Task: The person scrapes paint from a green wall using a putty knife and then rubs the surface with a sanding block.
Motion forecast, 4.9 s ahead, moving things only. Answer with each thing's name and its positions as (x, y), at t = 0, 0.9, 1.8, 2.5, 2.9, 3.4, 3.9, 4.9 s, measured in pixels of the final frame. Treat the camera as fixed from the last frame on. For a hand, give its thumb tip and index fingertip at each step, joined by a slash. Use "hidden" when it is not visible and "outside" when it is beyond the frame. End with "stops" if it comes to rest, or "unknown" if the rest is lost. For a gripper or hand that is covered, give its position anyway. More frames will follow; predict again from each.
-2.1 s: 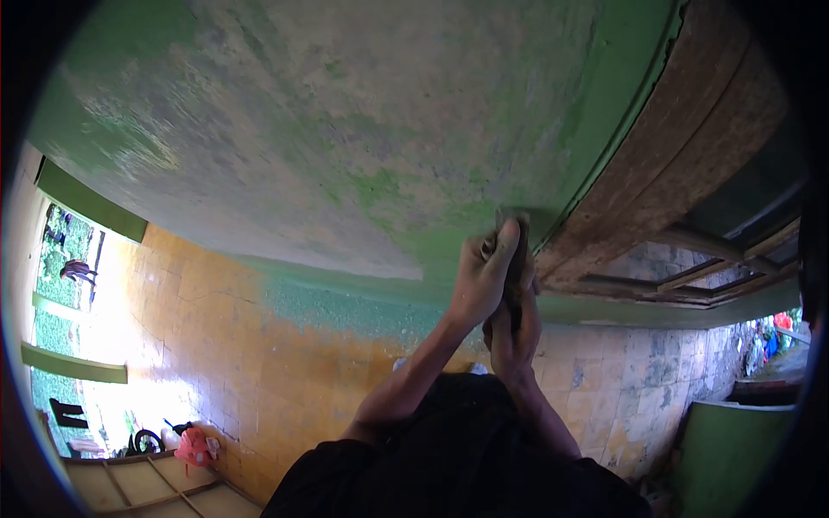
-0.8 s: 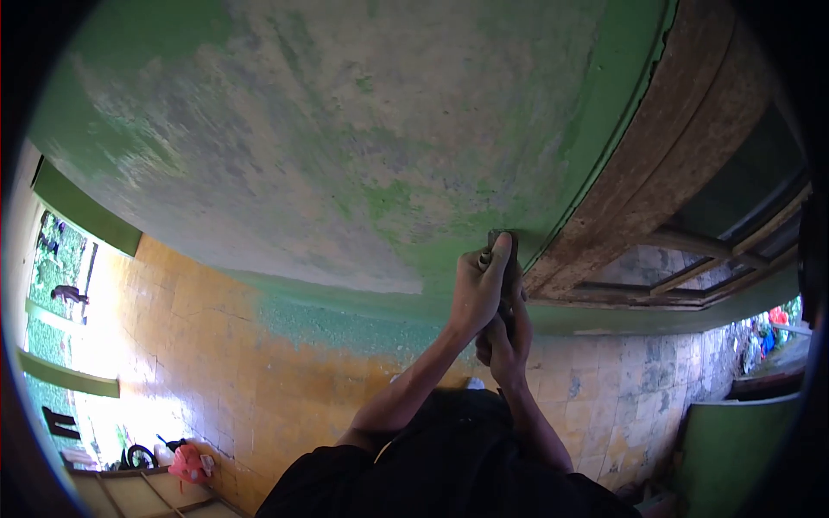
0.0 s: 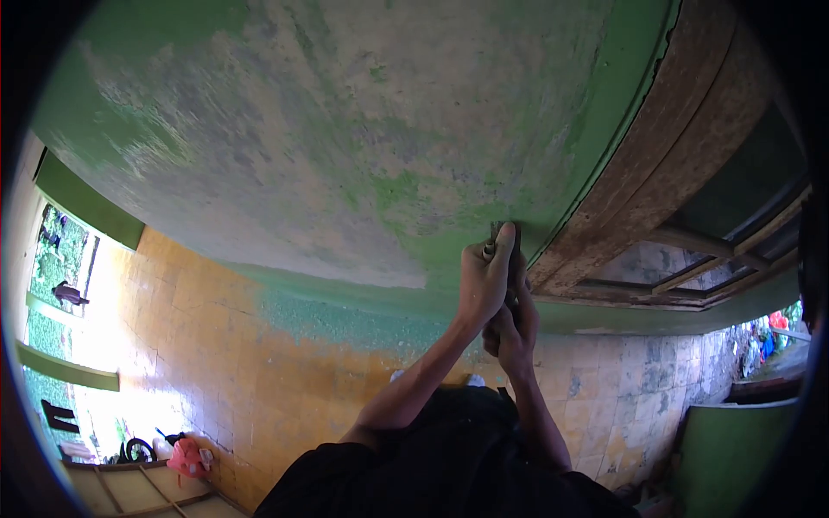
metal putty knife with dark handle: (512, 276) (509, 277) (495, 261) (490, 280) (491, 274) (501, 285) (524, 269) (514, 279)
folded piece of sandpaper: (488, 250) (484, 250) (469, 243) (468, 264) (467, 257) (479, 266) (501, 249) (488, 256)
left hand: (508, 227)/(516, 269) (501, 229)/(511, 275) (484, 219)/(499, 250) (482, 244)/(493, 270) (483, 229)/(496, 258) (499, 243)/(508, 275) (520, 228)/(529, 263) (509, 232)/(521, 269)
right hand: (496, 303)/(509, 266) (494, 307)/(508, 266) (488, 290)/(499, 244) (483, 305)/(485, 268) (485, 300)/(492, 258) (494, 312)/(501, 274) (514, 296)/(526, 253) (507, 305)/(514, 264)

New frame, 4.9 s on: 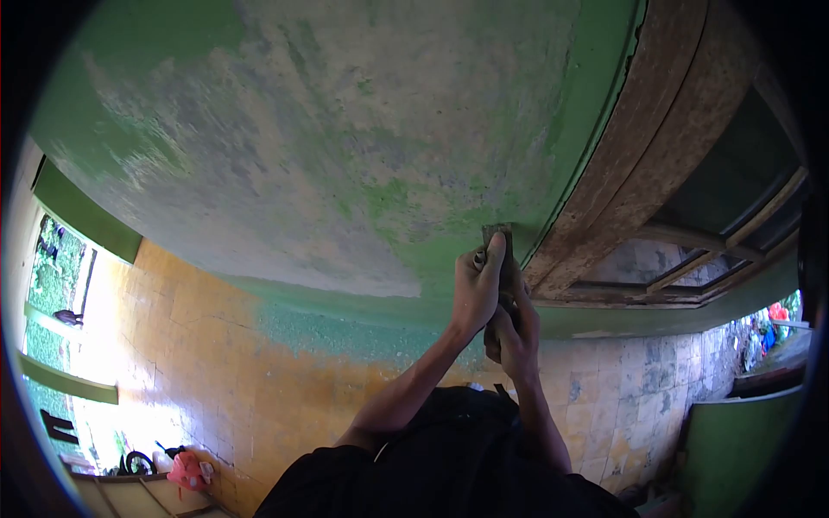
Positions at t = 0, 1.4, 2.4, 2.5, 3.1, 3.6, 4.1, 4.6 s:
metal putty knife with dark handle: (504, 281) (502, 284) (506, 288) (509, 289) (516, 267) (516, 289) (518, 288) (518, 280)
folded piece of sandpaper: (478, 259) (475, 260) (483, 263) (485, 266) (491, 248) (493, 268) (496, 270) (494, 260)
left hand: (497, 235)/(511, 271) (493, 235)/(507, 272) (499, 241)/(508, 277) (502, 244)/(511, 280) (508, 220)/(521, 257) (510, 245)/(518, 280) (511, 240)/(520, 275) (511, 234)/(521, 270)
right hand: (499, 307)/(504, 267) (494, 309)/(497, 274) (497, 308)/(494, 283) (500, 308)/(497, 286) (511, 293)/(508, 248) (511, 307)/(505, 291) (512, 306)/(512, 269) (511, 303)/(505, 276)

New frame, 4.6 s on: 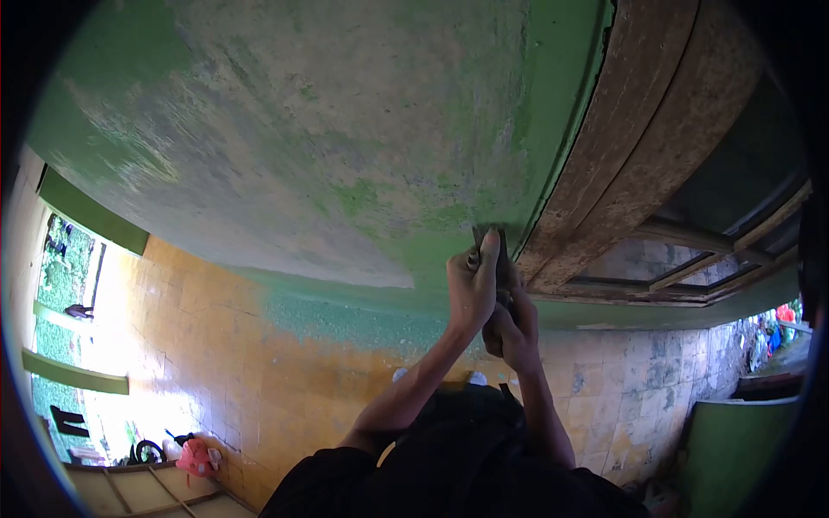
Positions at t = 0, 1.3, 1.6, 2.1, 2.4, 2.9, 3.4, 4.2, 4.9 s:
folded piece of sandpaper: (473, 260) (469, 274) (466, 275) (474, 277) (474, 276) (476, 276) (481, 259) (487, 271) (482, 263)
left hand: (490, 234)/(503, 270) (483, 252)/(490, 274) (484, 250)/(492, 275) (487, 256)/(495, 276) (490, 257)/(500, 276) (491, 258)/(495, 284) (500, 242)/(506, 270) (509, 249)/(512, 280) (502, 242)/(501, 272)
right hand: (493, 304)/(489, 275) (493, 309)/(498, 273) (491, 309)/(493, 273) (494, 312)/(498, 276) (495, 313)/(498, 278) (495, 316)/(496, 281) (504, 299)/(503, 268) (504, 308)/(506, 276) (503, 303)/(506, 269)

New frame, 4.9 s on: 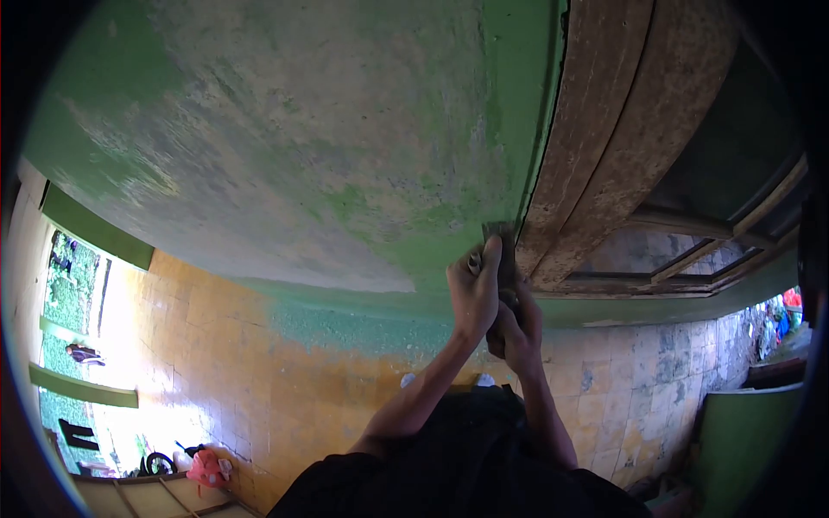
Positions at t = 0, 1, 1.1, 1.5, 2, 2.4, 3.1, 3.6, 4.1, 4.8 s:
metal putty knife with dark handle: (504, 281) (512, 285) (514, 283) (513, 284) (526, 360) (522, 350) (503, 306) (490, 249) (499, 237) (495, 234)
folded piece of sandpaper: (474, 262) (484, 261) (486, 260) (486, 259) hidden hidden (426, 291) (450, 218) stops
left hand: (493, 240)/(493, 270) (503, 240)/(515, 272) (506, 235)/(518, 268) (506, 235)/(517, 269) (418, 369)/(417, 362) (377, 472)/(374, 464) (450, 273)/(475, 267) (480, 188)/(513, 195) (484, 172)/(519, 189) (483, 179)/(519, 200)
right hand: (498, 301)/(499, 267) (503, 310)/(501, 282) (503, 305)/(501, 283) (506, 302)/(512, 262) (523, 370)/(526, 360) (559, 475)/(563, 475) (499, 344)/(518, 283) (487, 286)/(503, 218) (504, 275)/(511, 208) (500, 280)/(507, 214)

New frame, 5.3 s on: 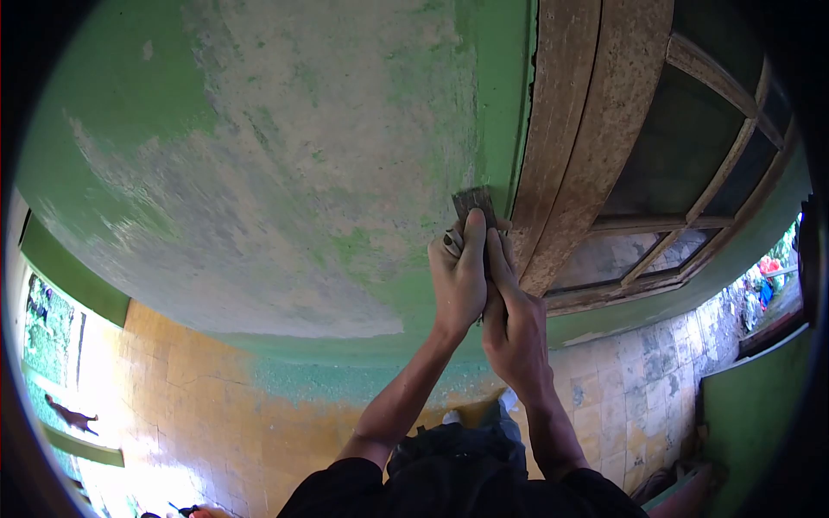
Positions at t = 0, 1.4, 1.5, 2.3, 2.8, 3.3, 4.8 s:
metal putty knife with dark handle: (487, 255) (481, 257) (481, 255) (490, 252) (493, 249) (494, 236) (491, 247)
folded piece of sandpaper: (452, 241) (445, 242) (445, 240) (456, 242) (457, 237) (455, 223) (455, 232)
left hand: (474, 208)/(504, 225) (469, 208)/(497, 227) (470, 210)/(497, 230) (477, 211)/(501, 232) (479, 206)/(506, 226) (479, 191)/(505, 218) (477, 196)/(506, 226)
right hand: (492, 292)/(493, 238) (490, 290)/(495, 228) (490, 291)/(497, 230) (498, 287)/(497, 233) (504, 285)/(502, 228) (505, 281)/(505, 220) (500, 282)/(502, 221)

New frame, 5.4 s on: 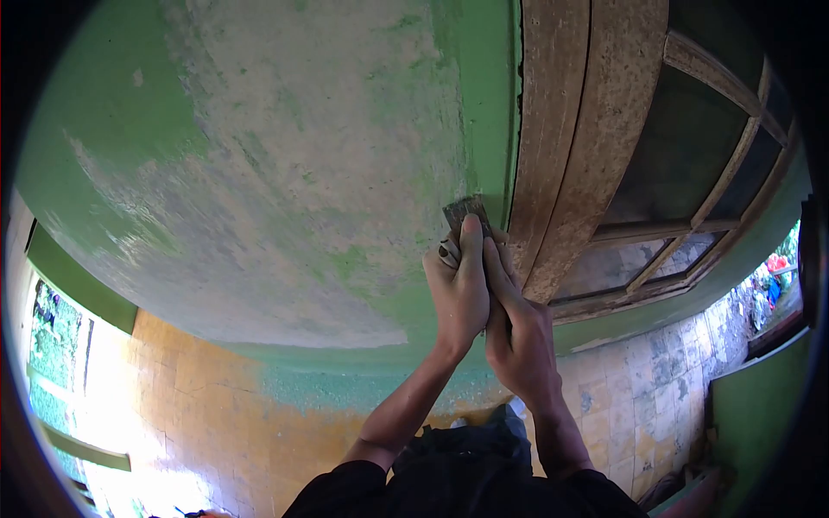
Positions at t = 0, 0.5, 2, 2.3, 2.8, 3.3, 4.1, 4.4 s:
metal putty knife with dark handle: (483, 263) (487, 264) (478, 279) (478, 278) (480, 267) (481, 270) (479, 261) (481, 275)
folded piece of sandpaper: (447, 253) (450, 254) (442, 260) (440, 259) (438, 242) (435, 245) (434, 231) (436, 245)
right hand: (497, 298)/(493, 240) (499, 300)/(496, 245) (482, 320)/(489, 261) stops

